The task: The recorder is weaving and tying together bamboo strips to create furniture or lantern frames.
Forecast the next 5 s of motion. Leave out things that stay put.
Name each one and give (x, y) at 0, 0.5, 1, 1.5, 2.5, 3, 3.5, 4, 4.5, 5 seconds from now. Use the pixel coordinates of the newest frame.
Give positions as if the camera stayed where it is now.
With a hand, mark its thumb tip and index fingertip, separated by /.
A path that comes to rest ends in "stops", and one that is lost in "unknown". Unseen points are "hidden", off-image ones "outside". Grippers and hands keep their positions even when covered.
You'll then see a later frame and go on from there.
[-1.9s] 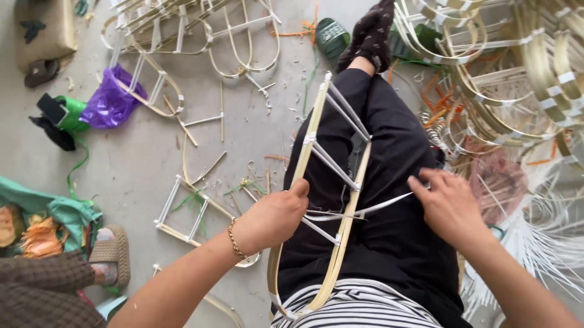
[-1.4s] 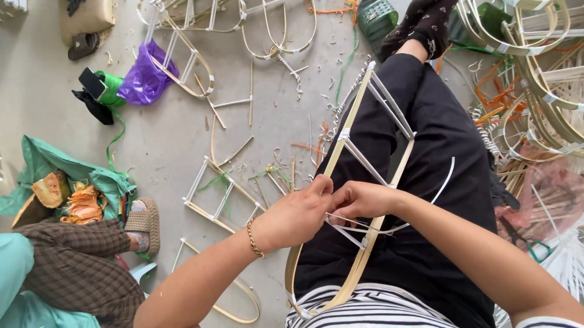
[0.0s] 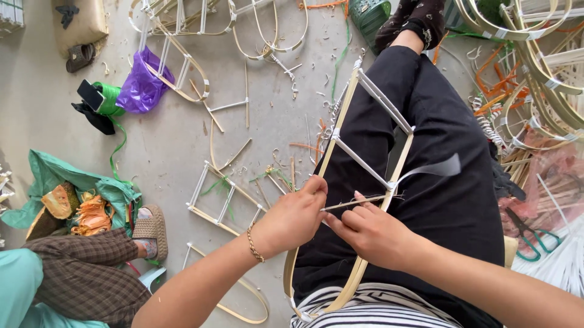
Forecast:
white binding strip: (406, 175) (395, 244) (431, 226) (327, 220) (394, 214) (355, 211) (374, 222) (371, 158) (348, 272) (364, 204)
left hand: (326, 219)/(320, 207) (315, 211)/(315, 208) (313, 211)/(314, 206) (319, 214)/(313, 212) (322, 223)/(317, 214) (320, 215)/(317, 214) (319, 213)/(314, 214) (324, 211)/(318, 210) (330, 216)/(322, 212) (323, 210)/(323, 207)
right hand: (350, 237)/(324, 218) (350, 197)/(339, 189) (329, 202)/(331, 196) (330, 234)/(331, 233) (330, 207)/(330, 207) (347, 246)/(327, 223) (329, 200)/(338, 208) (346, 216)/(339, 214) (354, 245)/(333, 227) (329, 193)/(332, 201)

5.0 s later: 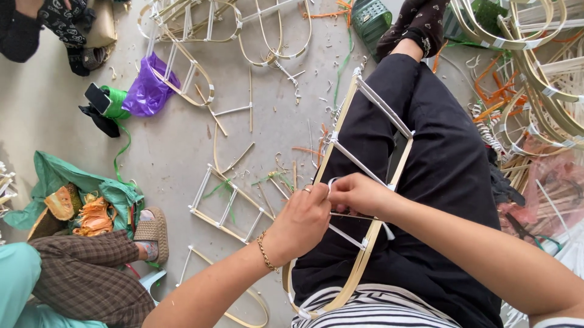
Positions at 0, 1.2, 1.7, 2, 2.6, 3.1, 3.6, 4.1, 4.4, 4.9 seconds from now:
white binding strip: (365, 210) (341, 179) (348, 261) (352, 263) (358, 247) (340, 262) (364, 165) (347, 249) (356, 224) (343, 221)
right hand: (330, 198)/(334, 207) (335, 180)/(334, 191) (352, 245)/(334, 229) (335, 202)/(349, 225) (349, 252)/(341, 240) (340, 195)/(350, 215) (356, 193)/(350, 206) (361, 242)/(345, 234) (336, 199)/(338, 214) (352, 252)/(350, 241)

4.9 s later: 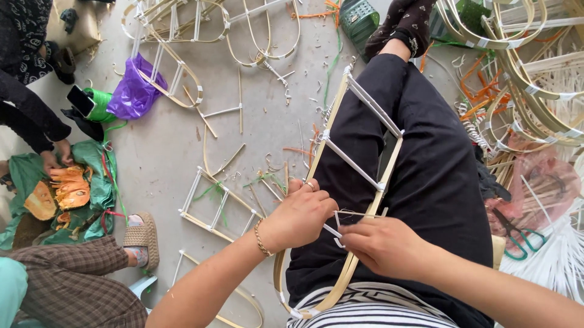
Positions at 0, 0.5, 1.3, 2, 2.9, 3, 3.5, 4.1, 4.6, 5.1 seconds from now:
U-shaped bamboo frame with white rungs: (342, 190) (341, 190) (342, 189) (341, 188) (342, 188) (343, 189) (341, 188) (294, 172) (333, 155) (339, 154)
white binding strip: (339, 221) (342, 243) (338, 227) (350, 220) (357, 192) (348, 218) (358, 202) (253, 200) (301, 193) (309, 190)
green-handled scissors: (516, 234) (516, 234) (516, 234) (516, 234) (516, 234) (516, 234) (521, 219) (524, 210) (524, 206) (526, 212)
left hand: (321, 215)/(328, 215) (331, 217)/(326, 214) (336, 222)/(329, 217) (330, 215)/(330, 214) (338, 215)/(332, 215) (340, 214)/(339, 212) (338, 211)/(339, 211) (260, 204)/(273, 193) (310, 195)/(319, 190) (320, 189)/(328, 184)
right hand: (348, 253)/(346, 242) (332, 199)/(347, 220) (357, 258)/(344, 244) (358, 232)/(352, 229) (356, 200)/(352, 206) (358, 238)/(354, 232) (430, 159)/(408, 158) (541, 218)/(535, 210) (494, 203)/(495, 198) (505, 187)/(505, 186)

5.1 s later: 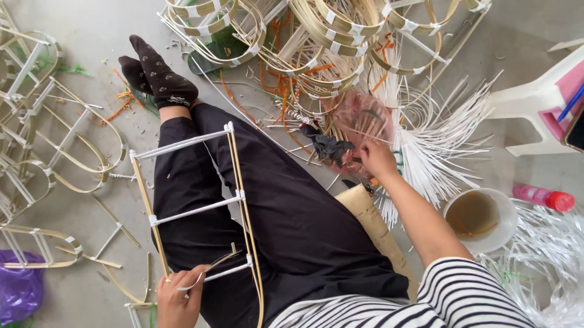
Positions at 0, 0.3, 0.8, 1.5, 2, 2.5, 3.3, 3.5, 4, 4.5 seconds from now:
U-shaped bamboo frame with white rungs: (201, 232) (189, 233) (190, 235) (197, 224) (208, 222) (201, 231) (197, 228) stops
white binding strip: (192, 284) (184, 291) (187, 297) (204, 261) hidden hidden hidden hidden hidden hidden
long white binding strip: (233, 105) (233, 105) (249, 125) (207, 151) outside outside outside outside outside outside
left hand: (203, 275)/(207, 265) (196, 279)/(198, 270) (198, 279)/(200, 270) (199, 262)/(198, 251) (221, 255)/(223, 252) (219, 260)/(225, 259) (221, 257)/(225, 252) stops
right hand: (362, 150)/(363, 149) (379, 174)/(380, 172) (304, 155)/(304, 149) (299, 133)/(290, 123) (246, 242)/(237, 243) (233, 246)/(221, 245) (233, 239)/(224, 238) (231, 233)/(219, 235) (231, 233)/(219, 235) (227, 251)/(211, 256)

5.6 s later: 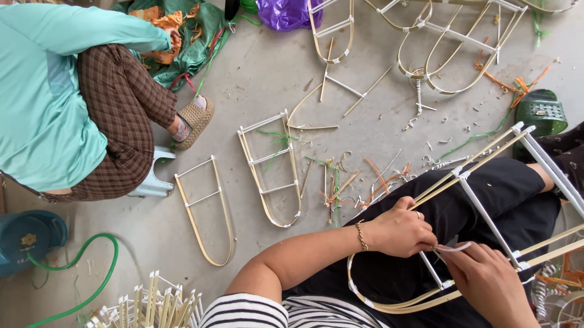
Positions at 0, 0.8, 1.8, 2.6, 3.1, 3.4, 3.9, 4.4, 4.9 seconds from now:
U-shaped bamboo frame with white rungs: (465, 226) (478, 240) (473, 240) (475, 239) (465, 240) (467, 239) (465, 241) (464, 239) (464, 235)
long white binding strip: (454, 248) (533, 303) (534, 268) (524, 279) (512, 263) (518, 263) (541, 278) (546, 291) (538, 268)
left hand: (428, 250)/(428, 250) (430, 252)/(433, 251) (430, 251)/(430, 251) (437, 258)/(434, 252) (435, 253)/(446, 256) (435, 253)/(443, 255) (426, 256)/(425, 250) (427, 258)/(423, 252) (429, 253)/(435, 254)
right hand: (445, 262)/(445, 248) (451, 268)/(452, 263) (438, 280)/(440, 267) (454, 235)/(453, 249) (438, 285)/(442, 270) (437, 285)/(439, 271) (443, 242)/(451, 254) (435, 247)/(434, 256) (438, 272)/(441, 268)

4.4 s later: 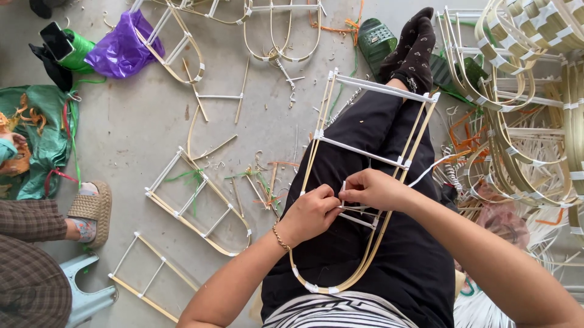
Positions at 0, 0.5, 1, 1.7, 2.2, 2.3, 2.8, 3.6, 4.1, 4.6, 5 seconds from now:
U-shaped bamboo frame with white rungs: (354, 178) (355, 172) (354, 174) (363, 180) (356, 175) (354, 177) (385, 176) (373, 180) (342, 180) (364, 162) (443, 128)
long white binding strip: (420, 178) (407, 165) (408, 160) (422, 157) (447, 196) (443, 203) (443, 174) (422, 176) (384, 151) (397, 138) (494, 205)
left hand: (340, 211)/(335, 208) (341, 204)/(346, 201) (346, 204)/(343, 202) (343, 228)/(341, 225) (342, 220)/(343, 217) (344, 215)/(343, 211) (357, 237)/(354, 230) (353, 243)/(340, 242) (347, 209)/(338, 205) (374, 188)/(369, 184) (413, 203)/(406, 197)
right hand: (341, 198)/(346, 204) (351, 218)/(351, 213) (344, 172)/(340, 171) (350, 222)/(353, 220) (363, 227)/(364, 221) (356, 251)/(359, 245) (366, 235)/(356, 238) (372, 255)/(357, 237) (366, 212)/(358, 192) (437, 159)/(432, 150) (459, 154)/(463, 141)

